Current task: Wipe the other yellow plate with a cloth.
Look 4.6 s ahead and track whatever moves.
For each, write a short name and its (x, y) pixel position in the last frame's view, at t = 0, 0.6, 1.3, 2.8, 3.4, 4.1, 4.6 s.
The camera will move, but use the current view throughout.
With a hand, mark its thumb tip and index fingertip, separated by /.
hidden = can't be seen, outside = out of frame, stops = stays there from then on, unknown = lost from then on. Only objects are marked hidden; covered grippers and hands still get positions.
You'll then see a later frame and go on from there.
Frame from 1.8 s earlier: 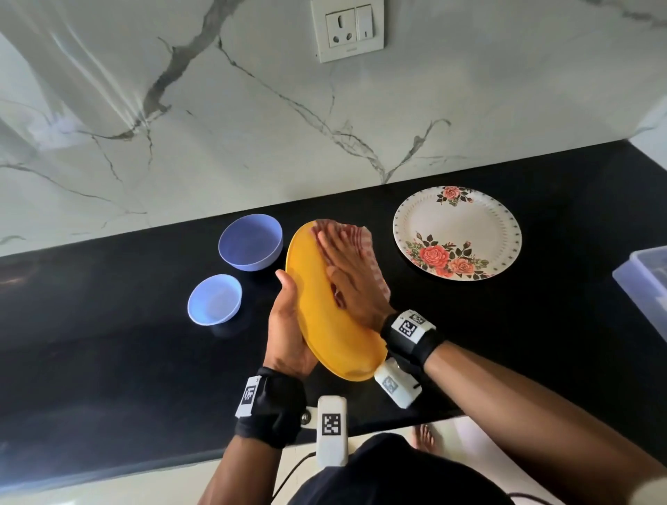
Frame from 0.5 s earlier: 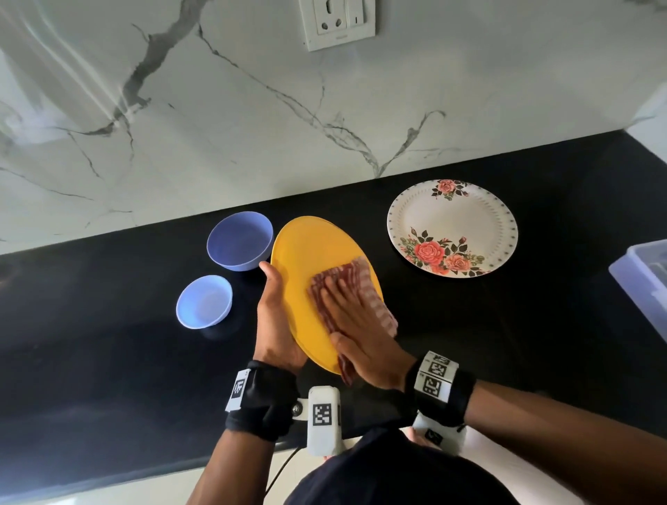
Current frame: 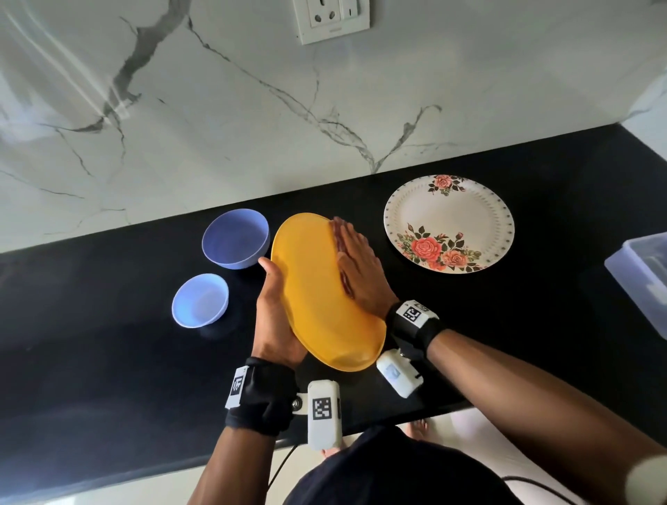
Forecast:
yellow plate: (323, 293) (330, 287) (327, 286) (357, 295) (352, 300) (347, 290) (349, 298)
red and white checked cloth: (342, 260) (324, 271) (362, 262) (446, 273) (357, 257) (346, 272) (350, 303)
left hand: (265, 258)/(311, 246) (268, 251)/(334, 245) (271, 261)/(317, 248) (374, 359)/(397, 333) (300, 319)/(280, 298) (294, 314)/(299, 304) (292, 315)/(296, 299)
right hand: (342, 251)/(344, 223) (307, 306)/(295, 265) (361, 261)/(366, 241) (447, 246)/(431, 227) (353, 273)/(332, 269) (327, 287)/(328, 258) (344, 321)/(329, 291)

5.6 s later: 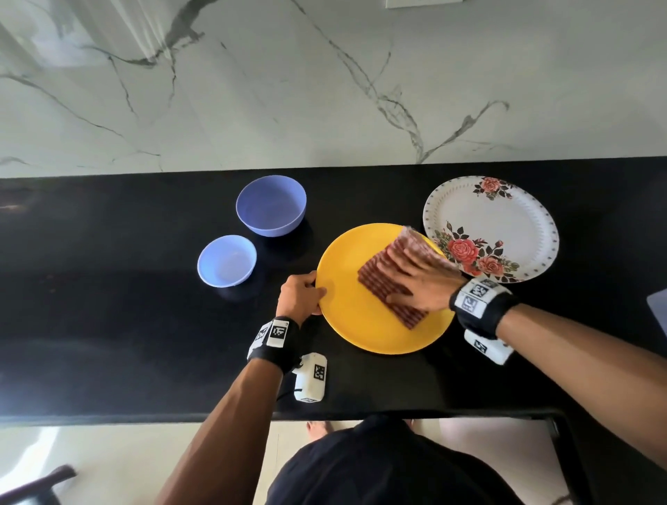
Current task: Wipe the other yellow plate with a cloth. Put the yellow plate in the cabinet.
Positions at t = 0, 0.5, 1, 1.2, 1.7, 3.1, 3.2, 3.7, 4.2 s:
yellow plate: (386, 288) (389, 294) (393, 294) (396, 291) (410, 262) hidden hidden hidden hidden
red and white checked cloth: (401, 276) (369, 299) (422, 288) (455, 278) (503, 322) hidden hidden hidden hidden
left hand: (320, 290)/(319, 273) (323, 292)/(328, 278) (326, 289)/(328, 277) (323, 280)/(323, 267) (320, 251)/(315, 240) unknown
right hand: (387, 298)/(381, 261) (357, 330)/(341, 296) (439, 317)/(414, 278) (471, 299)/(458, 260) (488, 331)/(472, 314) unknown

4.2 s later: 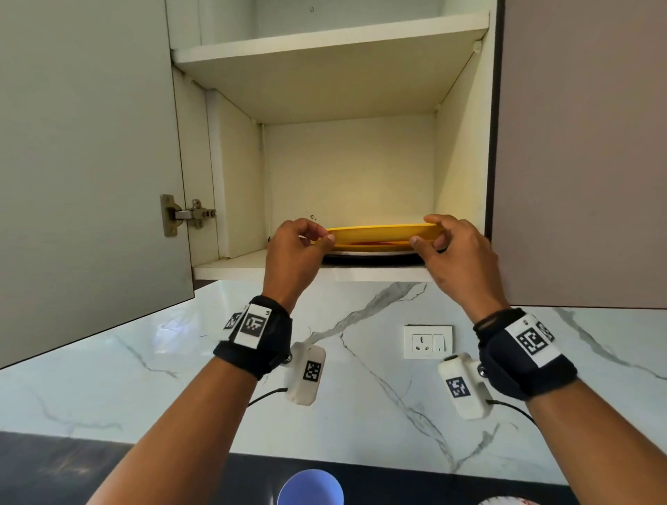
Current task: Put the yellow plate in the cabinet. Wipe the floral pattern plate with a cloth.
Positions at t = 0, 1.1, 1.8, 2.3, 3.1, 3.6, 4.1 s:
white floral pattern plate: (508, 501) (508, 501) (508, 501) (603, 486) outside outside outside
left hand: (332, 233)/(328, 236) (404, 411)/(410, 406) outside outside outside outside outside
right hand: (415, 234)/(427, 214) (504, 386)/(500, 386) outside outside outside outside outside

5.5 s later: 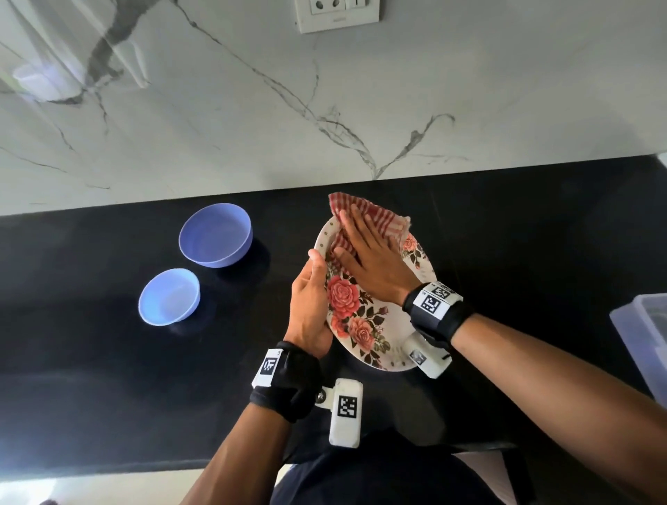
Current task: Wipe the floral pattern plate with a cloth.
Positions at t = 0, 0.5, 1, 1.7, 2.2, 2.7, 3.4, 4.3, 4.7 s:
red and white checked cloth: (370, 224) (356, 234) (340, 280) (387, 320) (373, 290) (406, 313) (381, 315) (343, 268) (391, 301)
white floral pattern plate: (376, 292) (373, 285) (368, 282) (368, 285) (368, 279) (364, 283) (361, 281) (351, 289) (347, 293)
left hand: (317, 253)/(345, 251) (305, 244)/(343, 242) (262, 255)/(332, 239) (313, 260)/(331, 249) (318, 249)/(334, 247) (306, 254)/(332, 252) (305, 244)/(335, 249) (289, 250)/(325, 249) (285, 253)/(317, 252)
right hand: (340, 247)/(345, 210) (334, 266)/(331, 230) (329, 308)/(329, 258) (373, 364)/(353, 327) (356, 310)/(347, 276) (386, 333)/(373, 303) (363, 344)/(348, 308) (306, 281)/(302, 246) (360, 323)/(353, 287)

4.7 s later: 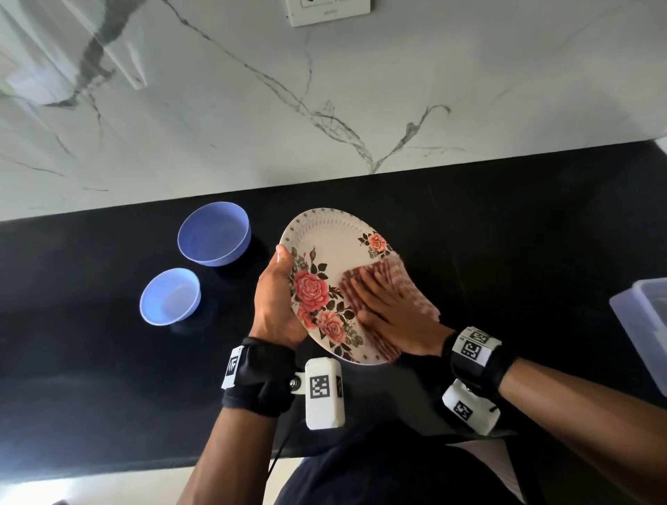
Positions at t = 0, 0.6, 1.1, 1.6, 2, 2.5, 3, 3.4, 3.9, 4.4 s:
red and white checked cloth: (391, 294) (332, 250) (367, 316) (386, 263) (330, 245) (342, 288) (329, 232) (359, 245) (375, 257) (346, 305)
white floral pattern plate: (346, 286) (345, 292) (344, 291) (345, 288) (343, 287) (344, 284) (350, 289) (352, 299) (351, 295) (348, 293)
left hand: (283, 248)/(315, 247) (279, 248)/(323, 249) (279, 250)/(320, 255) (290, 246)/(317, 248) (289, 239)/(321, 245) (282, 238)/(330, 250) (287, 240)/(326, 243) (286, 250)/(327, 257) (289, 244)/(333, 252) (284, 242)/(327, 255)
right hand: (360, 316)/(352, 281) (304, 275)/(296, 242) (357, 358)/(330, 332) (373, 297)/(360, 267) (303, 282)/(294, 247) (330, 344)/(305, 311) (304, 257)/(303, 219) (343, 247)/(350, 216) (344, 279)/(341, 257) (330, 354)/(308, 317)

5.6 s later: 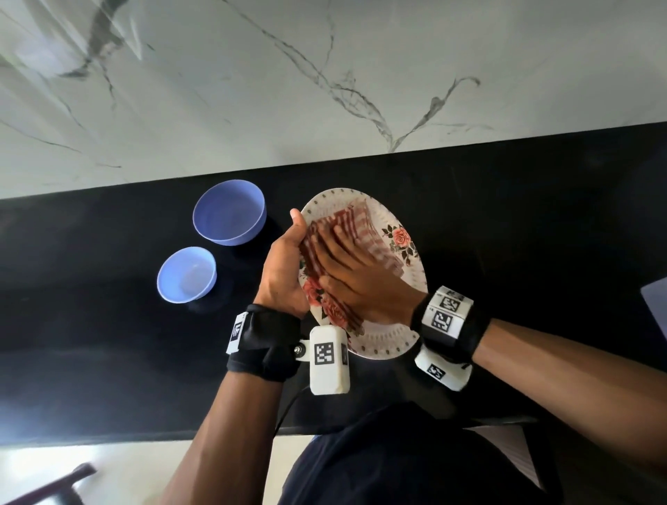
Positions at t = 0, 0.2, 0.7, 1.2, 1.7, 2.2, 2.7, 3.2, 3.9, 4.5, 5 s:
red and white checked cloth: (346, 248) (360, 282) (419, 273) (344, 230) (380, 299) (413, 275) (420, 196) (453, 197) (432, 189) (409, 183) (447, 199)
white floral pattern plate: (362, 274) (359, 270) (361, 272) (359, 275) (361, 275) (370, 259) (407, 257) (390, 255) (397, 243) (384, 248) (384, 247)
left hand: (300, 212)/(349, 226) (296, 213)/(343, 229) (301, 213)/(344, 223) (293, 211)/(342, 224) (291, 217)/(340, 231) (298, 202)/(293, 204) (398, 212)/(382, 232) (353, 232)/(354, 252) (382, 214)/(348, 244) (398, 220)/(382, 226) (351, 228)/(316, 263)
right hand: (324, 279)/(313, 246) (342, 334)/(320, 298) (390, 282)/(381, 252) (320, 259)/(311, 226) (366, 356)/(342, 315) (432, 278)/(418, 264) (418, 190)/(421, 187) (482, 181)/(452, 203) (469, 169)/(452, 199) (436, 157)/(436, 190) (476, 184)/(426, 198)

